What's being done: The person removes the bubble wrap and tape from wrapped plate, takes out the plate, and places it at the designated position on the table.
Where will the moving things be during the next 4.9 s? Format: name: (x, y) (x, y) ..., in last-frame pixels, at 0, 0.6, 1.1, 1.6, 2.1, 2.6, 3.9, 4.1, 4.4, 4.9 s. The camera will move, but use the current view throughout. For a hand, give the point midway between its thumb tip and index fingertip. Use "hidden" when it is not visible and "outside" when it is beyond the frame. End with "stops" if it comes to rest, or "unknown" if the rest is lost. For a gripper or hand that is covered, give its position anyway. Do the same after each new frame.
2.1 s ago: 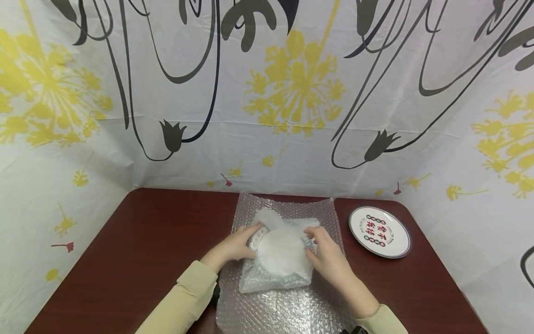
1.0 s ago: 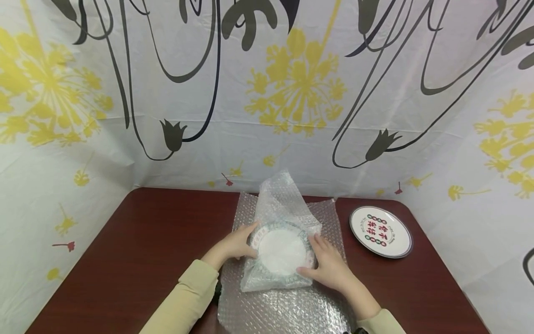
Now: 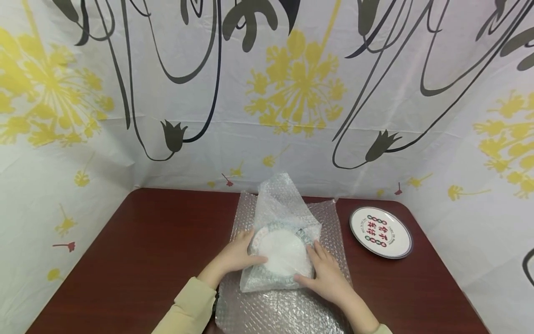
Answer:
left hand: (265, 242) (260, 243) (253, 243) (246, 244) (236, 241) (227, 238) (228, 239) (229, 244) (230, 246) (231, 250)
right hand: (306, 260) (307, 260) (310, 259) (314, 259) (317, 276) (331, 259) (347, 261) (346, 264) (344, 267) (341, 271)

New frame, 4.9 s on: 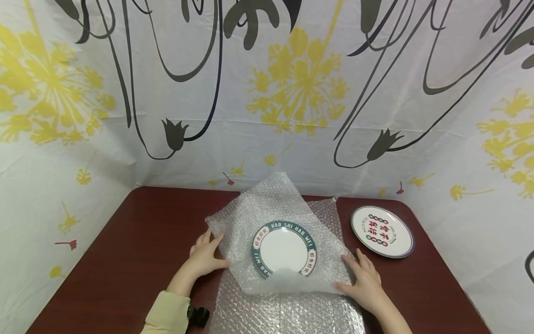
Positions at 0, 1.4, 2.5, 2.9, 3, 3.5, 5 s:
right hand: (342, 270) (341, 272) (322, 254) (318, 254) (318, 254) stops

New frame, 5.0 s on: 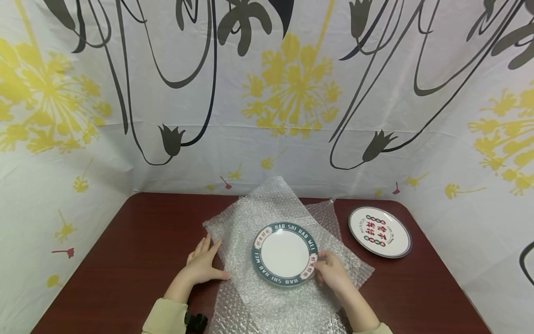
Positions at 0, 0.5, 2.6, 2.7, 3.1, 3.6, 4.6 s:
white plate with green lettered rim: (285, 254) (292, 247) (359, 228) (362, 228) (369, 230) (375, 233) (380, 234)
right hand: (319, 259) (328, 255) (391, 249) (392, 250) (399, 253) stops

